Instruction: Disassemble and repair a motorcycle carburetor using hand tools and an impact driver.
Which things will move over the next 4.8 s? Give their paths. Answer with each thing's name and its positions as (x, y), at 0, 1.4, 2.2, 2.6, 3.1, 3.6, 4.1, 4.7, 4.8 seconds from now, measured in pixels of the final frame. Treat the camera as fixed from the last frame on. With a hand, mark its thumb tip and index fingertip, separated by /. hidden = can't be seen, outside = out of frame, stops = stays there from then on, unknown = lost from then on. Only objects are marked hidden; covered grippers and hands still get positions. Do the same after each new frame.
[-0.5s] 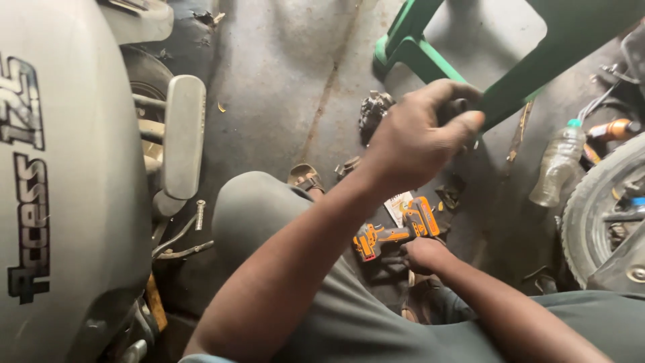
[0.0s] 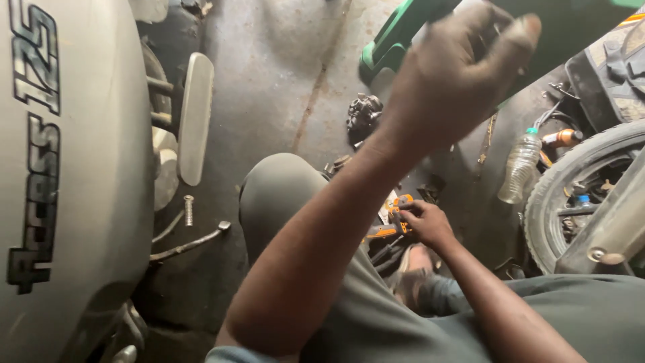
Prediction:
metal carburetor with round top cap: (338, 165) hidden hidden (507, 135) (509, 188) (504, 176) (504, 180) (494, 188) (504, 183)
left hand: (531, 24)/(517, 46) (415, 81)/(389, 67) (408, 68)/(386, 55) (444, 108)/(424, 80) (475, 171)/(482, 162) (480, 163)/(483, 159) (480, 166)/(480, 163) (460, 155)/(474, 157) (464, 155)/(477, 156)
right hand: (400, 213)/(401, 207) (375, 191)/(367, 189) (372, 139)/(360, 134) (490, 177)/(478, 129) (542, 224)/(545, 198) (506, 233)/(507, 209) (500, 236)/(510, 217) (477, 258)/(492, 153) (486, 253)/(495, 151)

